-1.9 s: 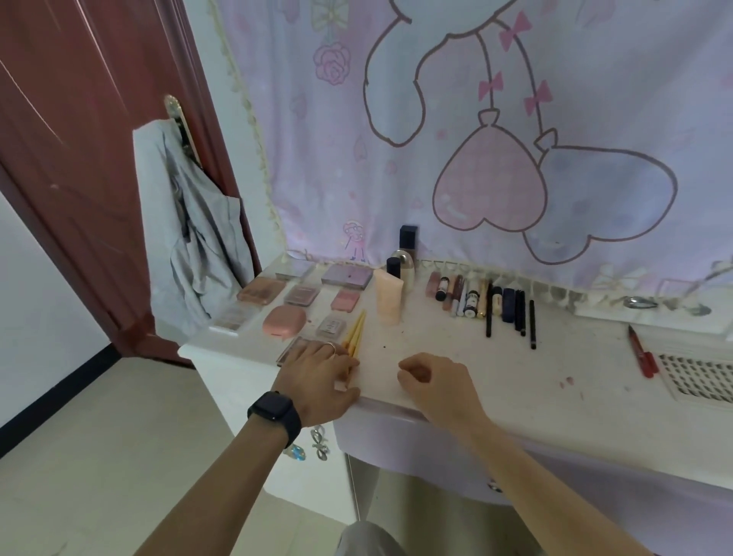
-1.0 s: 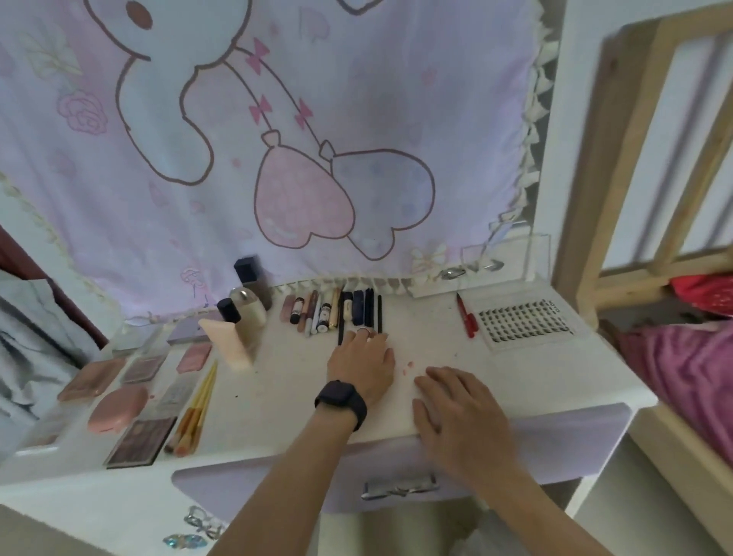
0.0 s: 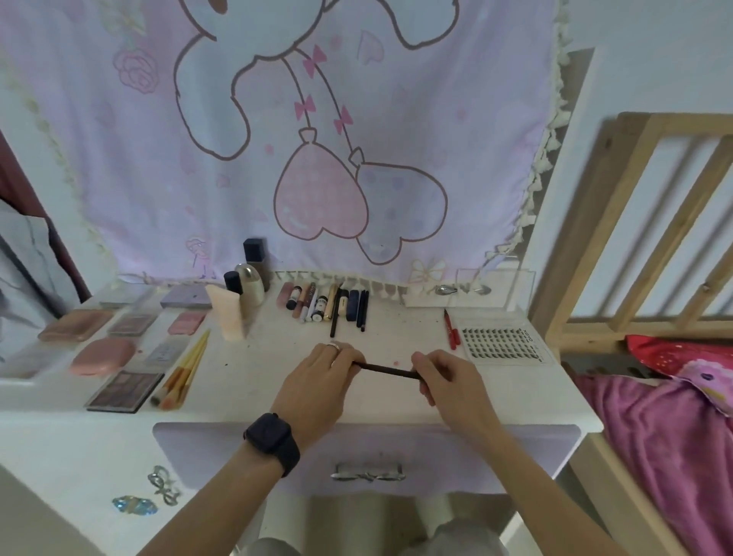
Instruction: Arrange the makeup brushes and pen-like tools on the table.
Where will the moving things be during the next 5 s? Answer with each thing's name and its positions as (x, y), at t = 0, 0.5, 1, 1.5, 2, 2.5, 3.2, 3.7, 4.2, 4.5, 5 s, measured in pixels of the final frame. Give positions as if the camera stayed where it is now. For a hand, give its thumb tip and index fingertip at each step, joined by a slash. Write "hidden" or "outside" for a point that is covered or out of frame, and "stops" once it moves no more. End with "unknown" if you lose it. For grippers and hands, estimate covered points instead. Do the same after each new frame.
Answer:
slim black makeup pencil: (381, 369) (381, 386) (367, 348) (409, 337) (442, 328) stops
slim black pencil cap: (412, 375) (410, 387) (442, 360) (469, 363) (469, 369) (469, 369) (452, 355) (437, 341) (443, 339) stops
left hand: (356, 371)/(361, 362) (332, 380)/(355, 376) (339, 365)/(350, 358) (412, 346)/(406, 353) (440, 332)/(428, 330) (448, 331)/(445, 327) (451, 334)/(450, 338) (443, 321)/(437, 334) (443, 326)/(446, 330) (413, 315)/(413, 317) (363, 317)/(357, 314)
right hand: (415, 351)/(411, 376) (420, 379)/(449, 412) (452, 364)/(444, 382) (471, 372)/(471, 367) (470, 380)/(474, 370) (472, 377)/(474, 372) (465, 377)/(473, 365) (474, 378)/(473, 368) (468, 386)/(465, 379) stops

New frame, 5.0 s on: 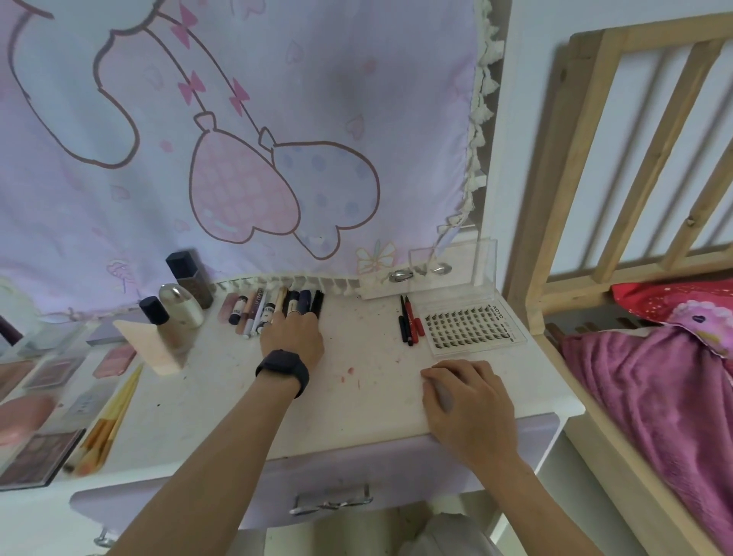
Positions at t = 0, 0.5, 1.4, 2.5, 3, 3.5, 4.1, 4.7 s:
black eyeliner pencil: (314, 302) (322, 299) (334, 409) (252, 366) (349, 338) (389, 321) (397, 321) (396, 320)
black eyeliner cap: hidden hidden (364, 407) (391, 379) (433, 348) (451, 353) stops
left hand: (310, 322)/(307, 319) (316, 316)/(310, 311) (301, 414)/(313, 395) (220, 395)/(231, 383) (347, 360)/(347, 365) (397, 328)/(384, 343) (399, 323)/(398, 328) (438, 340)/(436, 339)
right hand: (430, 389)/(430, 378) (430, 385)/(429, 377) (377, 399)/(368, 401) (412, 382)/(405, 384) (444, 360)/(435, 348) (457, 364)/(452, 352) (457, 365)/(455, 354) (444, 365)/(457, 350)

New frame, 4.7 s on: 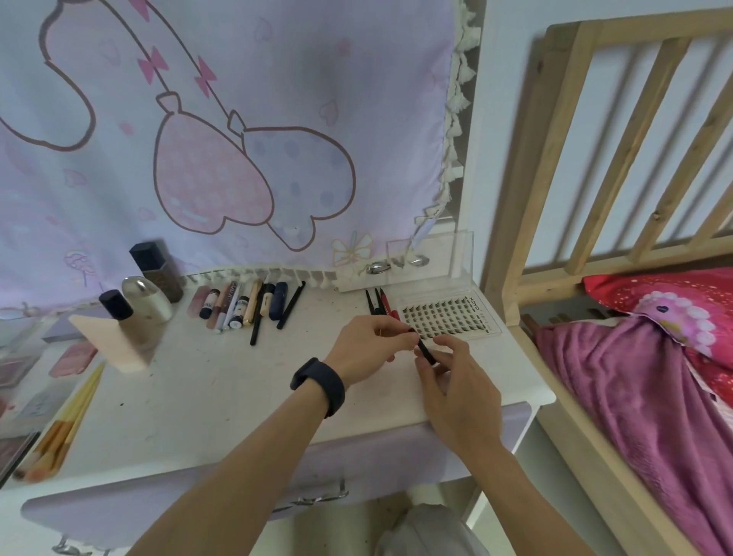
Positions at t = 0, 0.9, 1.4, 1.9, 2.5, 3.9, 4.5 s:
black eyeliner cap: (425, 351) (373, 328) stops
black brow pencil: (291, 305) (291, 305) (291, 305) (300, 300) (312, 356) (267, 374) (352, 323)
black brow pencil cap: hidden hidden hidden hidden (324, 351) (368, 376) (408, 349)
left hand: (414, 332)/(412, 331) (370, 318)/(365, 316) (358, 309)/(360, 307) (298, 314)/(297, 320) (288, 360)/(300, 342) (266, 369)/(278, 365) (364, 319)/(352, 319)
right hand: (420, 357)/(433, 342) (415, 370)/(421, 357) (412, 381)/(410, 374) (412, 380)/(410, 372) (387, 371)/(393, 358) (374, 381)/(372, 377) (407, 362)/(411, 352)

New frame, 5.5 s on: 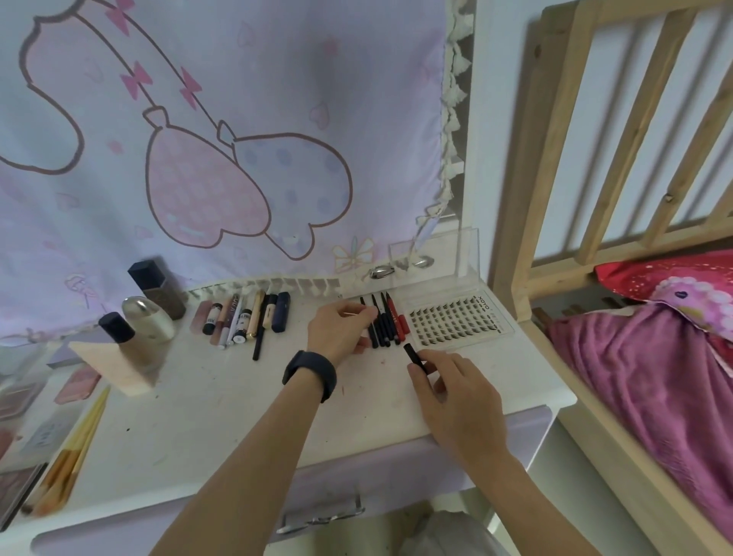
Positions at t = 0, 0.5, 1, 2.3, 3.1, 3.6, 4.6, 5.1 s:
black brow pencil cap: (415, 357) (366, 337) stops
navy makeup stick: (279, 316) (279, 316) (279, 316) (284, 304) (312, 390) (296, 433) (323, 329) (348, 338)
navy makeup stick cap: (283, 299) (283, 299) (283, 299) (285, 298) (340, 378) (338, 416) (398, 368) (401, 372)
left hand: (375, 305)/(370, 308) (371, 326)/(370, 325) (365, 320)/(358, 325) (294, 319)/(286, 328) (318, 399)/(322, 370) (285, 453)/(293, 418) (330, 327)/(317, 320) (364, 349)/(350, 336)
right hand: (414, 369)/(420, 356) (407, 376)/(416, 361) (407, 377)/(414, 364) (405, 390)/(407, 382) (370, 385)/(372, 391) (335, 397)/(339, 448) (395, 385)/(398, 366) (393, 388)/(403, 372)

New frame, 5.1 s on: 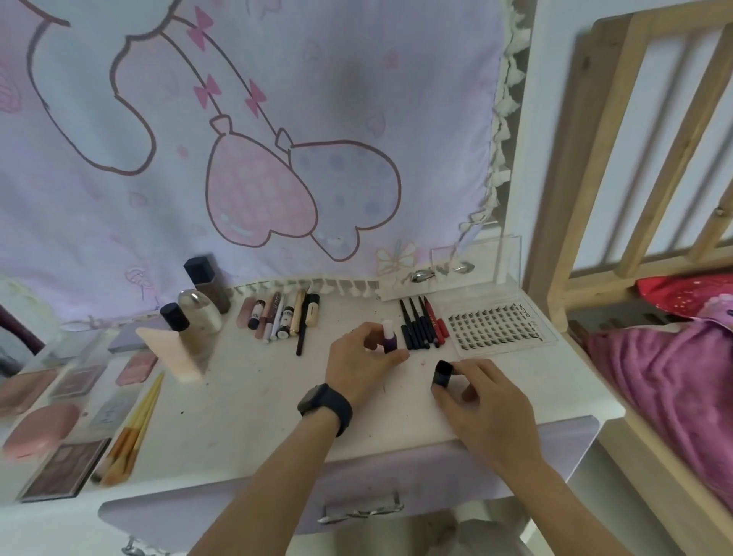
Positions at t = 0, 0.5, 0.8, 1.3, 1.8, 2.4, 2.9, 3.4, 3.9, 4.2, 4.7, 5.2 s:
navy makeup stick: (389, 338) (414, 354) (464, 355) stops
navy makeup stick cap: (442, 374) (458, 363) (506, 358) (491, 354) stops
cream lip gloss tube: (312, 314) (312, 314) (312, 314) (312, 314) (312, 314) (310, 311) (314, 316) (325, 338) (365, 389) (369, 401) (356, 381) (356, 382)
black lip gloss cap with wand: (314, 299) (314, 299) (314, 299) (314, 299) (314, 299) (313, 299) (325, 316) (340, 323) (380, 388) (381, 399) (382, 376) (382, 378)
left hand: (406, 349)/(392, 336) (427, 371)/(419, 357) (477, 369)/(463, 355) (484, 363)/(465, 354) (475, 369)/(456, 347) (330, 336)/(322, 311) (320, 316)/(310, 309) (328, 335)/(326, 334) (349, 368)/(359, 395) (352, 374)/(350, 419) (354, 381)/(354, 369) (352, 378)/(358, 371)
right hand: (435, 389)/(445, 374) (455, 377)/(454, 356) (508, 370)/(508, 353) (495, 363)/(495, 348) (497, 375)/(502, 354) (401, 399)/(399, 385) (399, 399)/(398, 383) (397, 398)/(397, 383) (374, 365)/(381, 413) (374, 374)/(391, 413) (377, 369)/(375, 371) (377, 366)/(375, 363)

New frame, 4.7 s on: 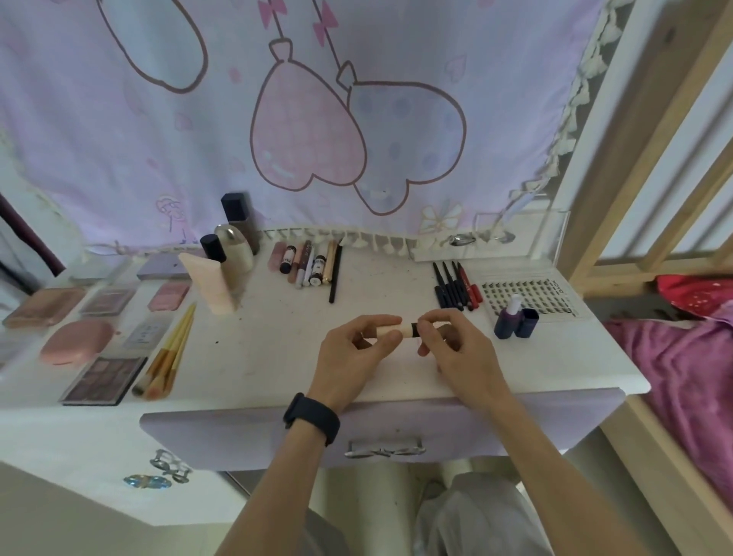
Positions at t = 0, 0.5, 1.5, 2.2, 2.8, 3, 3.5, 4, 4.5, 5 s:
cream lip gloss tube: (394, 331) (393, 333) (396, 331) (387, 325) (371, 303) (362, 295) (501, 325) (520, 340) stops
black lip gloss cap with wand: (418, 330) (417, 333) (425, 330) (433, 328) (436, 314) (479, 329) (571, 336) (541, 341) stops
left hand: (398, 329)/(398, 318) (395, 326)/(401, 320) (391, 325)/(399, 320) (376, 318)/(387, 317) (356, 303)/(370, 304) (348, 292)/(372, 307) (511, 329)/(502, 332) (528, 350)/(504, 340) (529, 350)/(506, 342) (503, 353)/(487, 340)
right hand: (421, 320)/(418, 322) (423, 317)/(417, 315) (430, 329)/(426, 324) (433, 326)/(428, 320) (444, 319)/(436, 310) (479, 337)/(475, 329) (561, 339)/(564, 332) (536, 349)/(539, 338) (537, 346)/(538, 334) (545, 369)/(550, 353)

